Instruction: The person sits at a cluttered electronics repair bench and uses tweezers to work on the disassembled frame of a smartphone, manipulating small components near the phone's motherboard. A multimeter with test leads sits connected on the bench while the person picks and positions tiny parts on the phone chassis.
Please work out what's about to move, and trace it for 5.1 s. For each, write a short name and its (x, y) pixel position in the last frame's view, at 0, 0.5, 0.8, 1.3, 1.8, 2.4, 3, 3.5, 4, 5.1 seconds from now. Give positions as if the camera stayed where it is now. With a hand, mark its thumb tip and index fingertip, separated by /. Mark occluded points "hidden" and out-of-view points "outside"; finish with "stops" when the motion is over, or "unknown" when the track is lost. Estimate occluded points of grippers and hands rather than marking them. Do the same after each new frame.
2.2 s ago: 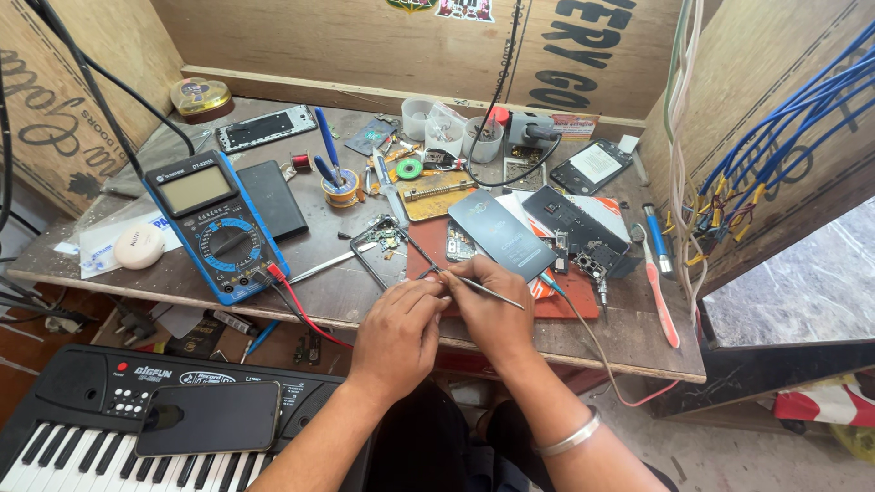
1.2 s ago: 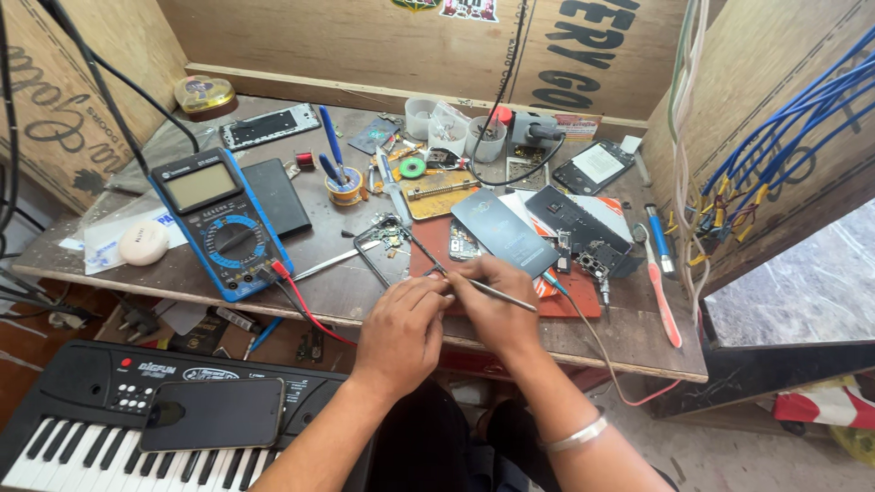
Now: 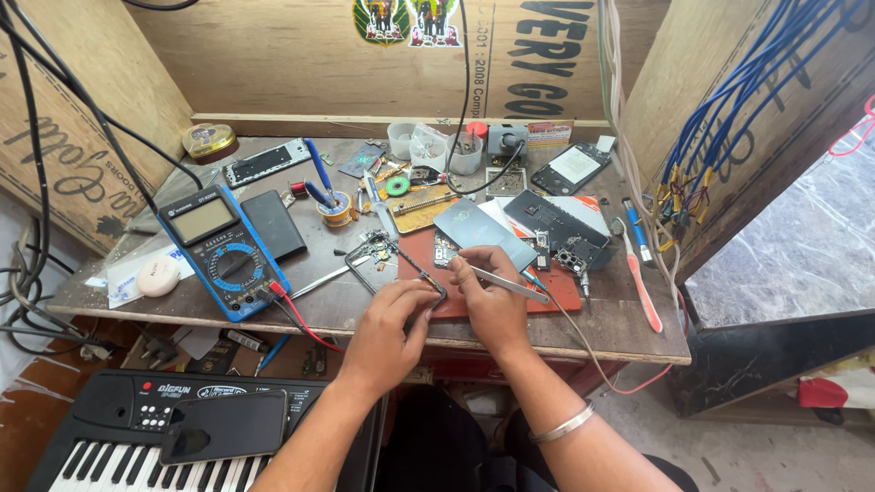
metal tweezers: (503, 282) (502, 285) (501, 286) (501, 286) (502, 288) (501, 287) (504, 289) (522, 318) (560, 444) (582, 453)
left hand: (426, 312)/(434, 297) (423, 277)/(416, 268) (425, 274)/(418, 274) (417, 276)/(413, 273) (413, 272)/(405, 264) (406, 391)/(399, 347) (499, 491)/(500, 417) (454, 407)/(438, 409) (473, 422)/(472, 426) (486, 435)/(480, 443)
right hand: (454, 261)/(461, 257) (453, 263)/(461, 260) (452, 264)/(459, 260) (451, 265)/(459, 261) (451, 266)/(460, 260) (450, 267)/(459, 262) (451, 267)/(460, 261) (471, 286)/(480, 275) (494, 440)/(500, 422) (516, 450)/(519, 436)

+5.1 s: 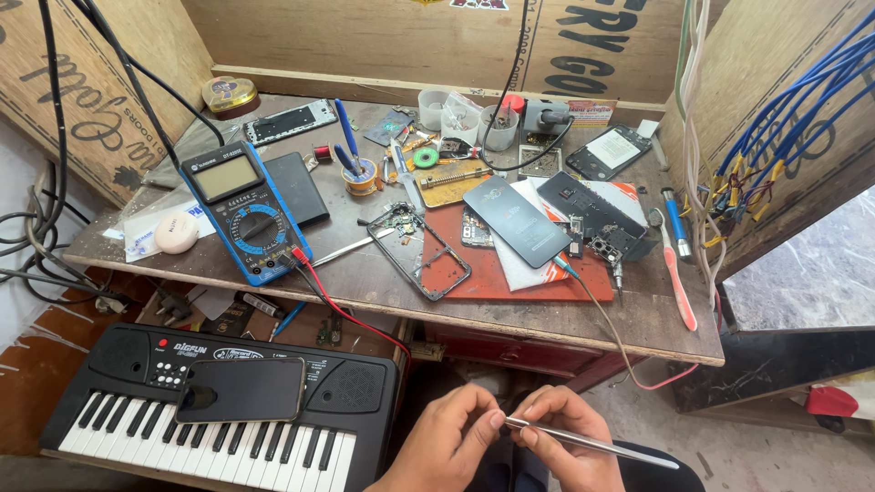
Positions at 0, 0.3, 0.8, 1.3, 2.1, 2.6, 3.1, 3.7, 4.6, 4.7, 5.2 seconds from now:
metal tweezers: (592, 443) (592, 457) (613, 390) (551, 285) (557, 285) (531, 262) (529, 267) (531, 258) (520, 258) stops
left hand: (499, 418)/(492, 425) (494, 438)/(483, 432) (471, 377)/(469, 357) (460, 260)/(453, 245) (465, 263)/(458, 260) (464, 260)/(448, 235) (465, 260)/(446, 232) (463, 259)/(444, 234) (455, 264)/(433, 240) stops
right hand: (525, 434)/(529, 420) (526, 451)/(530, 440) (548, 368)/(554, 354) (502, 268)/(503, 268) (505, 274)/(506, 274) (483, 258)/(486, 252) (482, 260)/(482, 253) (484, 254)/(487, 251) (470, 257)/(472, 252) stops

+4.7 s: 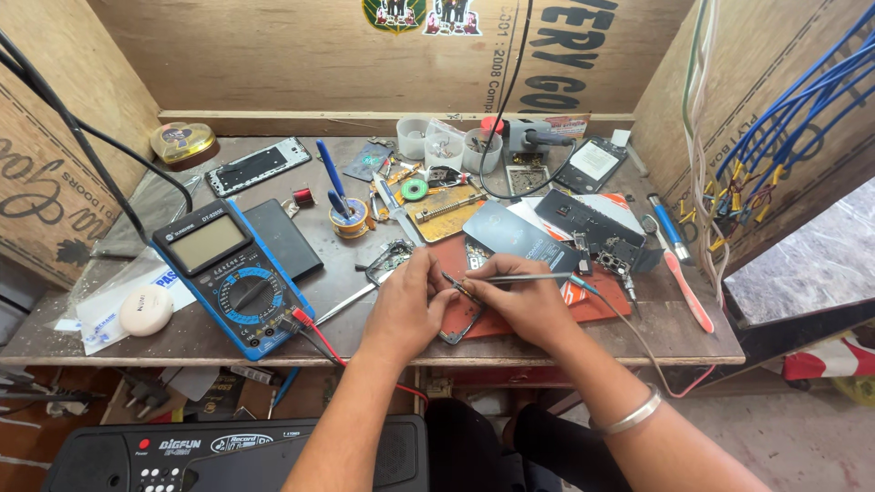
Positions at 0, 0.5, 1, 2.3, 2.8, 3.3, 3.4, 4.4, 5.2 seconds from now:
metal tweezers: (521, 277) (522, 278) (501, 289) (508, 290) (496, 288) (513, 290) (504, 289) (534, 301) (523, 313)
left hand: (456, 294)/(431, 273) (455, 294)/(431, 272) (450, 294)/(431, 274) (452, 294)/(430, 273) (453, 294)/(429, 274) (453, 294)/(428, 272) (453, 292)/(430, 272) (449, 292)/(434, 274) (454, 304)/(443, 286)
right hand: (469, 284)/(469, 278) (470, 283)/(472, 281) (466, 285)/(461, 282) (465, 284)/(471, 282) (467, 285)/(471, 281) (467, 287)/(472, 283) (466, 286)/(471, 282) (487, 275)/(496, 276) (479, 279)/(483, 272)

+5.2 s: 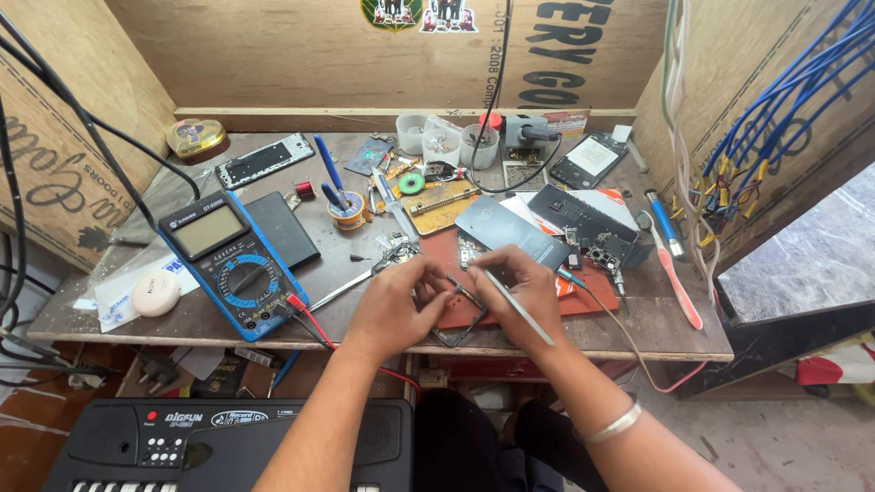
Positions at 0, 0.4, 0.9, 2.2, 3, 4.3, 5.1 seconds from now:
metal tweezers: (517, 306) (540, 290) (540, 300) (536, 292) (539, 291) (520, 288) (529, 292)
left hand: (449, 296)/(438, 278) (460, 304)/(455, 292) stops
right hand: (474, 272)/(478, 266) (484, 282)/(486, 275) (483, 296)/(482, 283) (481, 290)/(479, 279) stops

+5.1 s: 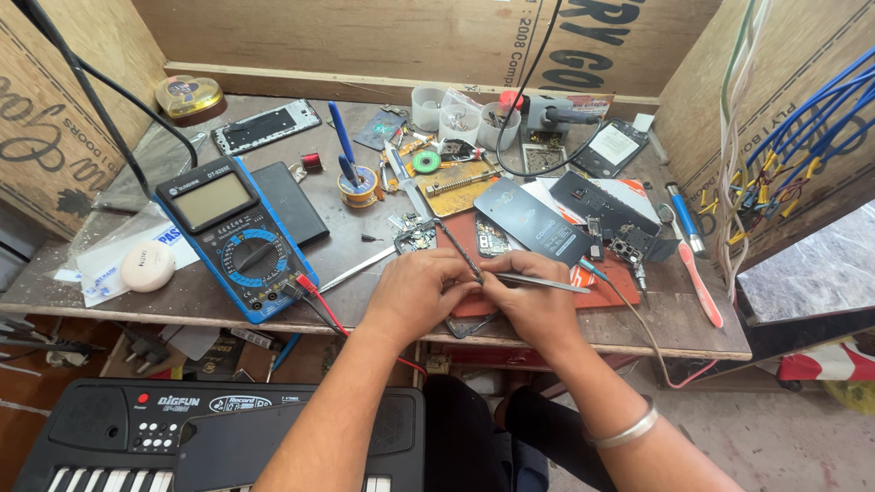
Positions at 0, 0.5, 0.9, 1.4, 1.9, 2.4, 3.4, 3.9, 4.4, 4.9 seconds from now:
metal tweezers: (540, 282) (539, 281) (522, 269) (549, 283) (519, 281) (507, 277) (532, 278) (533, 282) stops
left hand: (473, 287)/(465, 281) (472, 288)/(468, 280) (470, 290)/(460, 283) (464, 286)/(454, 280) (445, 275)/(452, 263) (441, 267)/(438, 257) (333, 475)/(327, 375) (218, 488)/(218, 391) (216, 485)/(227, 383) (349, 440)/(332, 439)
right hand: (485, 273)/(486, 264) (486, 273)/(488, 264) (473, 263)/(477, 251) (490, 254)/(495, 247) (466, 258)/(470, 257) (468, 253)/(472, 252) (484, 247)/(482, 251) (482, 251)/(480, 254) stops

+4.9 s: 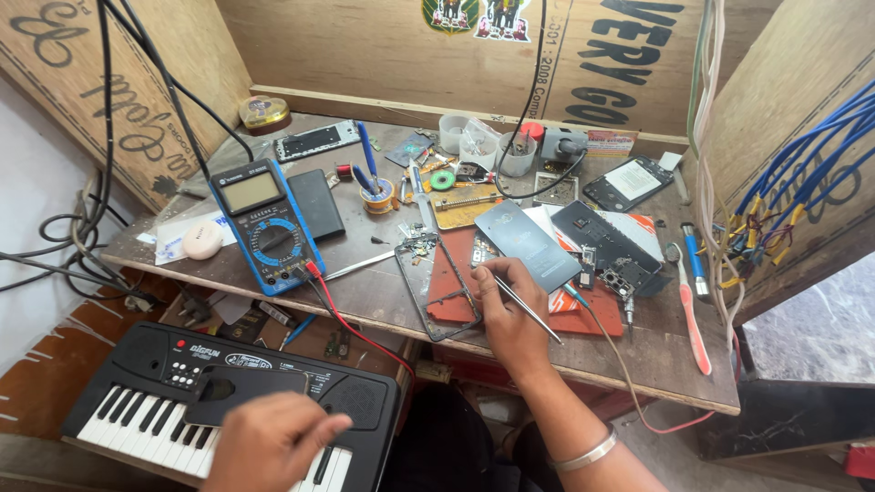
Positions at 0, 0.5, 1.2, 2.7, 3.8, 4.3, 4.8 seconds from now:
metal tweezers: (526, 309) (522, 297) (560, 436) (575, 490) (545, 337) (521, 341) (470, 331)
left hand: (338, 419)/(326, 416) outside/(443, 480) outside (428, 405)/outside (419, 225)/(406, 209) (404, 238)/(399, 232) (404, 238)/(397, 227)
right hand: (481, 268)/(481, 272) (480, 263)/(482, 265) (527, 406)/(523, 396) (552, 408)/(462, 411) (511, 279)/(520, 281) (493, 290)/(504, 283) (433, 324)/(478, 290)

